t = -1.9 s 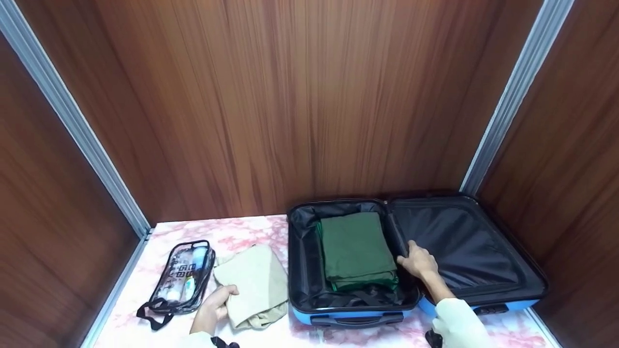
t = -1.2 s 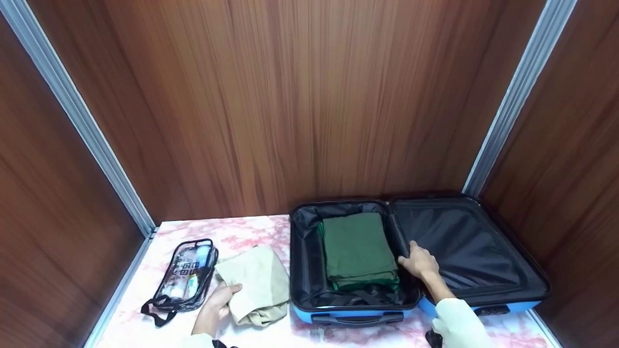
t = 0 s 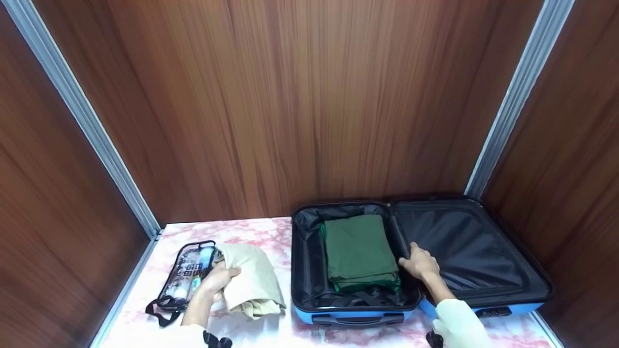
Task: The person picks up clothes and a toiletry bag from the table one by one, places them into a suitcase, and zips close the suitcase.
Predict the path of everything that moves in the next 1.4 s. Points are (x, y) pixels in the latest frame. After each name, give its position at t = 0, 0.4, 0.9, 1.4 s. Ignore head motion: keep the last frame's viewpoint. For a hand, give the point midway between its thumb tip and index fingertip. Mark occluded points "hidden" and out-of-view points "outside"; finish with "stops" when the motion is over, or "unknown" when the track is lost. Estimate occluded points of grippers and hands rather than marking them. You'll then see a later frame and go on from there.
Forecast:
folded beige garment: (251, 280) (250, 277) (251, 270) (254, 261)
left hand: (246, 263) (246, 259) (248, 252) (251, 246)

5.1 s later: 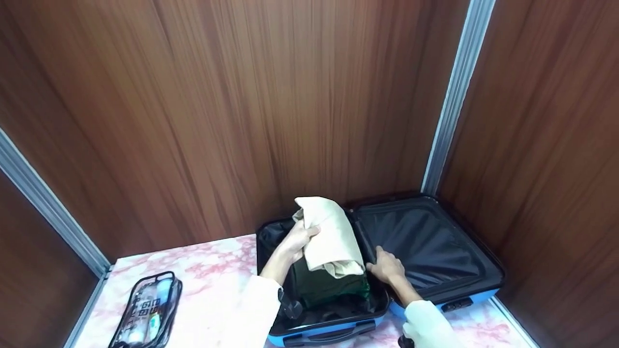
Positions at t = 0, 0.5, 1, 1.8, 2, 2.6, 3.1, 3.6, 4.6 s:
folded beige garment: (331, 237) (335, 241) (331, 255) (328, 261) stops
left hand: (328, 222) (331, 229) (319, 247) (312, 242) (307, 238) (300, 241) (304, 251) (299, 248) (309, 242)

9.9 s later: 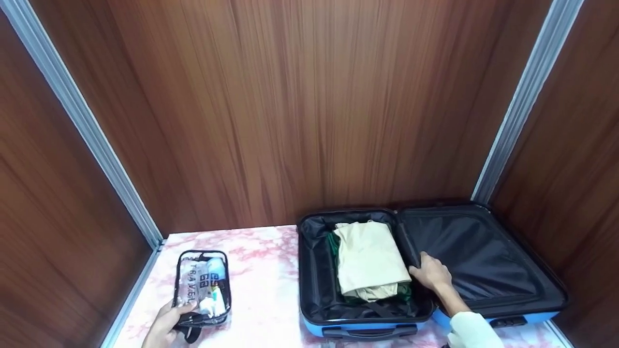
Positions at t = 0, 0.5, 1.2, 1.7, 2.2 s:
clear toiletry bag with black trim: (203, 287) (211, 280) (227, 274) (241, 270) hidden
left hand: (201, 297) (209, 293) (224, 283) (235, 280) unknown

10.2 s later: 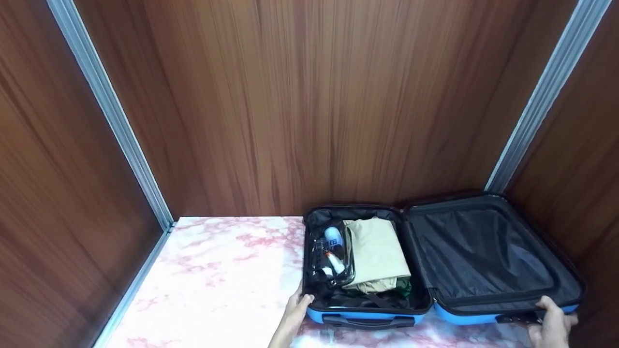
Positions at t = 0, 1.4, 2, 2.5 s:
blue hard-shell suitcase: (433, 261) (436, 246) (433, 240) hidden
right hand: (554, 295) (561, 254) (535, 239) unknown

